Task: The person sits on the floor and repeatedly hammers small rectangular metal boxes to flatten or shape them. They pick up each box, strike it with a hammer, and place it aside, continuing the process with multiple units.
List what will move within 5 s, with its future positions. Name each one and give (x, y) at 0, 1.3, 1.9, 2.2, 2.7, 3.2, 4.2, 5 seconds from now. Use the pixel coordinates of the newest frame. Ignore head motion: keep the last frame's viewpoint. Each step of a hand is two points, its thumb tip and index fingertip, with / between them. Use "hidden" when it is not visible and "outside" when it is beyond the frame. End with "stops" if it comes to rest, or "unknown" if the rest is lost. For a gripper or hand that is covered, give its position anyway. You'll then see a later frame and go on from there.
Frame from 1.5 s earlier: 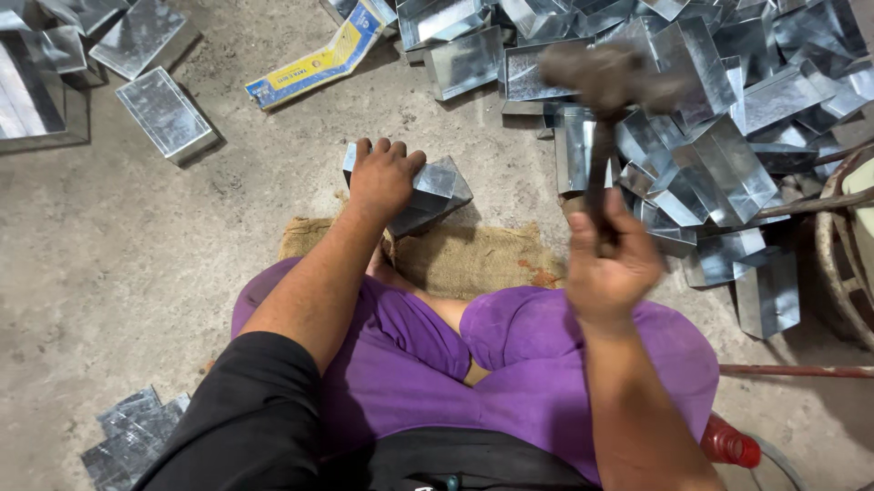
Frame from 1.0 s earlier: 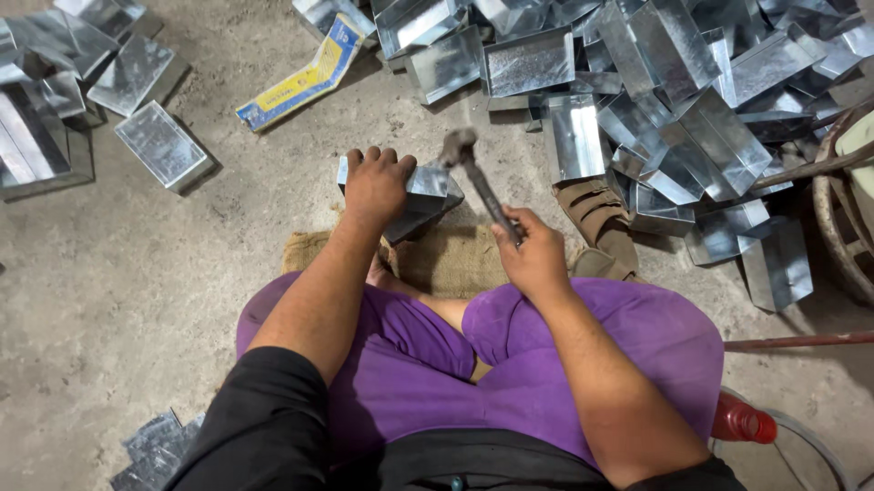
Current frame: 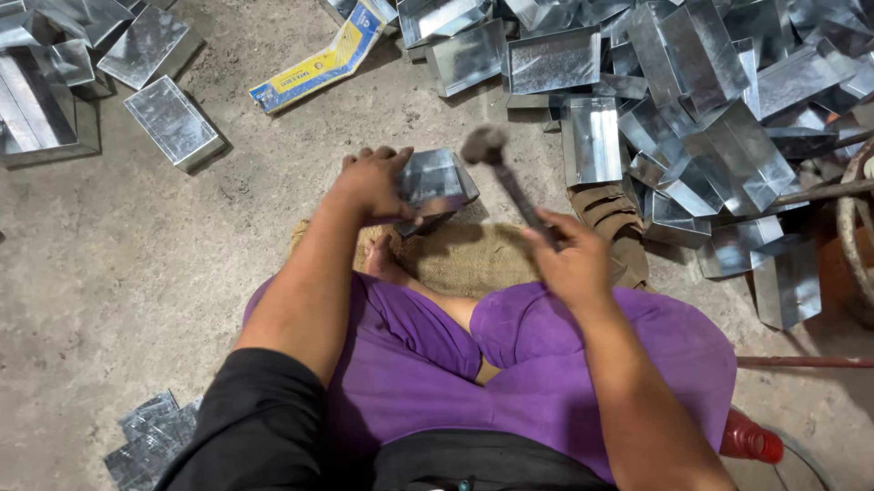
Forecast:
ball-peen hammer: (508, 184) (488, 250) (485, 226) (485, 226) (485, 226) (485, 226) (482, 216) (529, 165)
rectangular sheet-metal box: (412, 184) (422, 186) (813, 110) hidden hidden hidden hidden hidden
rectangular sheet-metal box: (172, 121) (172, 121) (172, 121) (172, 121) (172, 121) (172, 121) outside (408, 178)
left hand: (412, 225)/(405, 147) (420, 221)/(416, 133) (420, 186)/(410, 150) (403, 216)/(390, 168) (313, 241)/(307, 243) (278, 171)/(247, 132) (250, 84)/(230, 62) (420, 216)/(396, 133)
right hand: (527, 234)/(537, 211) (490, 248)/(504, 204) (747, 155)/(848, 77) (580, 246)/(597, 215) (558, 267)/(557, 234) (538, 251)/(534, 227) (496, 238)/(499, 228) (531, 227)/(542, 190)

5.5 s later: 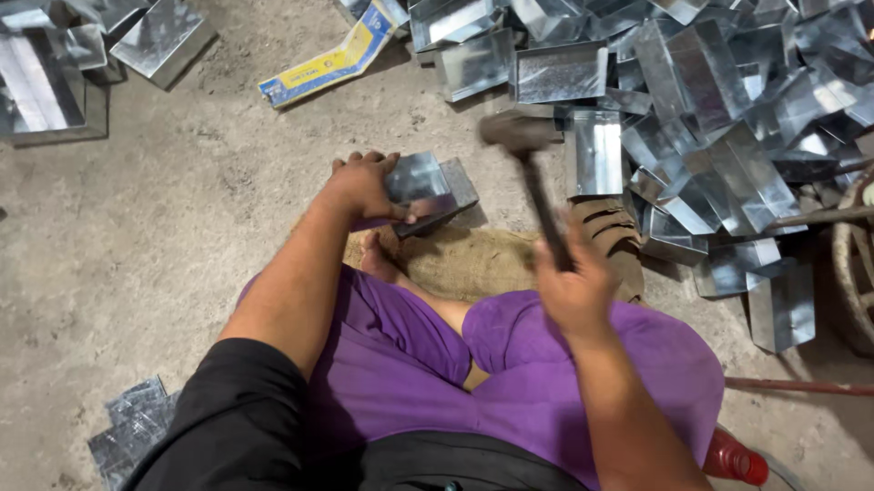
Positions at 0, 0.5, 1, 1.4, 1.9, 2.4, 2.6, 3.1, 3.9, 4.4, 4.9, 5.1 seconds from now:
ball-peen hammer: (535, 184) (480, 195) (485, 204) (547, 176) (478, 210) (505, 210) (523, 203) (599, 159) (506, 66) (492, 146) (542, 187) (527, 193)
rectangular sheet-metal box: (403, 191) (386, 202) (396, 209) (395, 189) (397, 186) (411, 191) (407, 169) (450, 173) (459, 184) (456, 180) (400, 179) (411, 177)
left hand: (403, 225)/(391, 157) (395, 189)/(367, 167) (404, 205)/(380, 165) (414, 227)/(410, 150) (419, 230)/(407, 150) (397, 170)/(407, 162) (412, 160)/(424, 143) (408, 172)/(417, 139) (425, 189)/(435, 158) (424, 186)/(430, 161) (424, 179)/(417, 123) (391, 174)/(364, 153)
right hand: (543, 245)/(565, 210) (495, 241)/(502, 214) (499, 244)/(503, 218) (536, 234)/(546, 209) (495, 254)/(506, 225) (516, 257)/(526, 236) (528, 249)/(537, 227) (594, 227)/(614, 200) (539, 160)/(558, 123) (523, 205)/(528, 183) (542, 237)/(540, 229) (532, 248)/(537, 232)

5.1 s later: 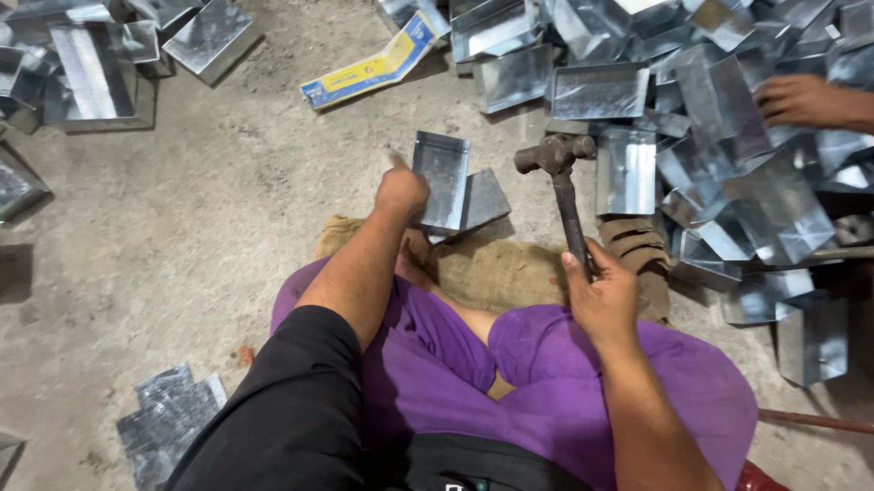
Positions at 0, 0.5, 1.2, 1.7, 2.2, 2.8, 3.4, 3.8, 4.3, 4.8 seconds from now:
ball-peen hammer: (565, 199) (489, 230) (553, 202) (621, 178) (530, 202) (550, 189) (836, 206) (500, 160) (577, 200) (532, 207)
rectangular sheet-metal box: (438, 181) (433, 172) (454, 165) (436, 181) (432, 185) (441, 182) (479, 191) (476, 191) (445, 204) (437, 187)
left hand: (420, 178)/(394, 155) (408, 170)/(403, 157) (424, 158)/(431, 135) (450, 175)/(456, 168) (450, 180)/(452, 174) (455, 177)/(456, 173) (448, 184)/(454, 162) (449, 191)/(452, 160) (429, 186)/(439, 175) (440, 227)/(438, 151)
right hand: (564, 255)/(568, 239) (511, 262)/(515, 250) (556, 249)/(560, 234) (606, 235)/(618, 212) (543, 243)/(547, 225) (553, 240)/(554, 232) (734, 243)/(759, 204) (518, 209)/(531, 181) (571, 252)/(578, 235) (540, 249)/(542, 237)

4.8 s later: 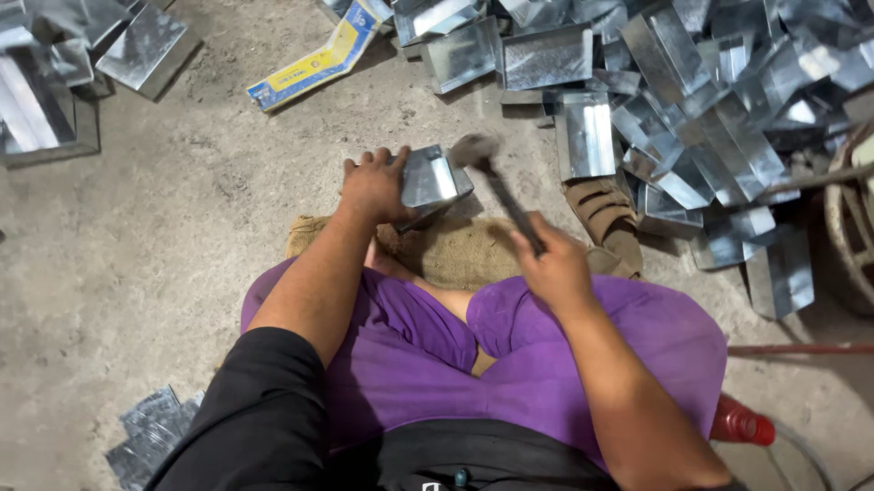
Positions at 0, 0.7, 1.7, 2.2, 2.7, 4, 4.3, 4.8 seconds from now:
ball-peen hammer: (501, 192) (563, 167) (503, 198) (498, 201) (487, 207) (514, 189) (532, 186) (517, 186)
rectangular sheet-metal box: (407, 181) (396, 209) (412, 195) (402, 187) (398, 184) (408, 210) (436, 177) (431, 156)
left hand: (415, 222)/(403, 145) (406, 203)/(371, 154) (415, 210)/(395, 148) (419, 228)/(410, 152) (408, 219)/(405, 147) (430, 207)/(390, 148) (441, 213)/(405, 133) (435, 209)/(398, 129)
right hand: (514, 233)/(515, 221) (566, 226)/(577, 200) (520, 239)/(528, 218) (513, 241)/(521, 219) (503, 242)/(508, 225) (522, 233)/(523, 225) (544, 229)/(548, 212) (537, 238)/(536, 223)

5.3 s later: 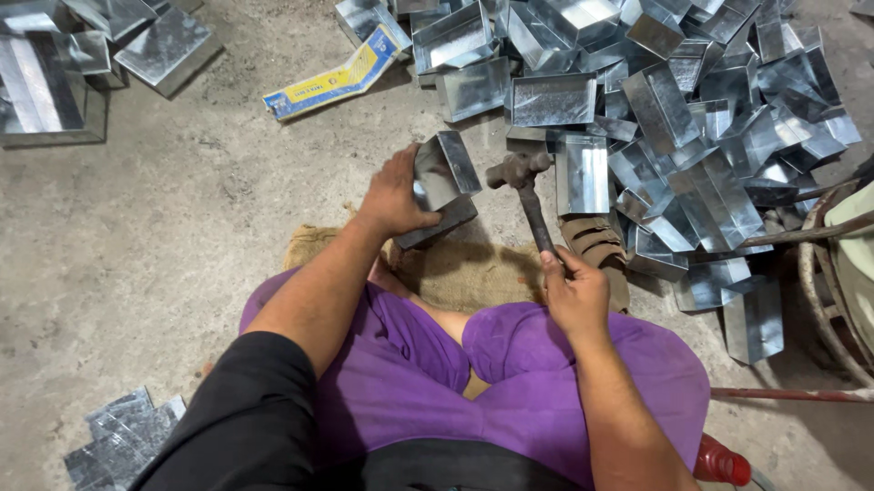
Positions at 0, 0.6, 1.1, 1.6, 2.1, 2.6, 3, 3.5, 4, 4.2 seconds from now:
ball-peen hammer: (531, 207) (531, 208) (535, 208) (528, 208) (513, 214) (483, 201) (558, 201) (506, 226) (516, 219) (525, 216)
rectangular sheet-metal box: (444, 172) (413, 207) (408, 198) (411, 196) (411, 202) (413, 205) (414, 203) (418, 198) (424, 213) (425, 216)
left hand: (436, 218)/(417, 140) (446, 193)/(417, 156) (389, 201)/(357, 147) (423, 232)/(400, 163) (408, 245)/(411, 168) (405, 248)/(419, 172) (405, 245)/(415, 168) (402, 240)/(414, 166) (433, 213)/(404, 178) (417, 194)/(413, 189)
right hand: (542, 255)/(539, 250) (544, 251)/(542, 246) (543, 251)/(540, 246) (533, 254)/(531, 249) (519, 257)/(520, 248) (489, 231)/(491, 229) (550, 251)/(558, 234) (511, 263)/(516, 254) (518, 255)/(521, 250) (526, 252)/(523, 251)

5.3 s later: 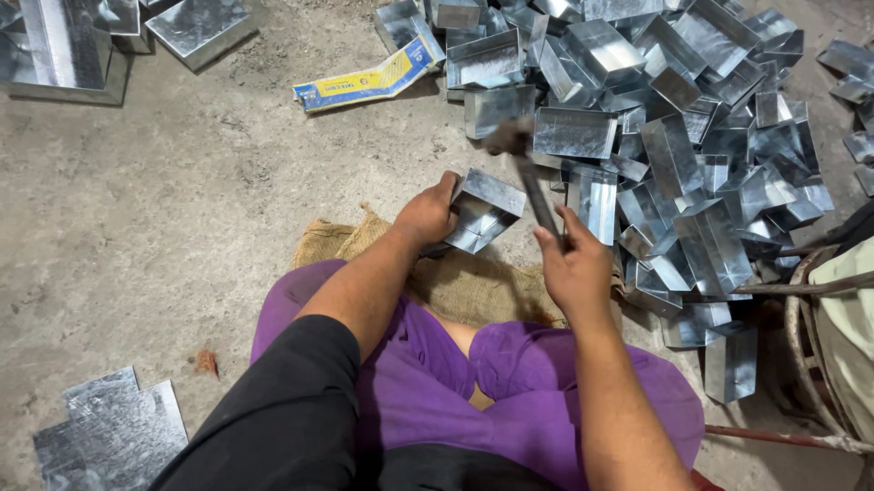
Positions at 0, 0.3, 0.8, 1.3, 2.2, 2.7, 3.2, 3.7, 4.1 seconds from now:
ball-peen hammer: (533, 184) (540, 267) (509, 312) (504, 269) (504, 269) (504, 269) hidden hidden hidden
rectangular sheet-metal box: (482, 210) (464, 207) (464, 233) (543, 238) hidden hidden hidden hidden hidden
left hand: (453, 213)/(454, 180) (444, 199)/(440, 175) (440, 231)/(426, 207) (455, 234)/(450, 234) (383, 321)/(366, 283) (253, 342)/(225, 323) outside outside (27, 403)/outside
right hand: (540, 233)/(555, 211) (528, 283)/(521, 281) (510, 259)/(501, 251) (583, 267)/(567, 263) (554, 312)/(561, 290) (478, 253)/(482, 230) (291, 351)/(259, 332) (267, 347)/(254, 329) (269, 329)/(268, 317)

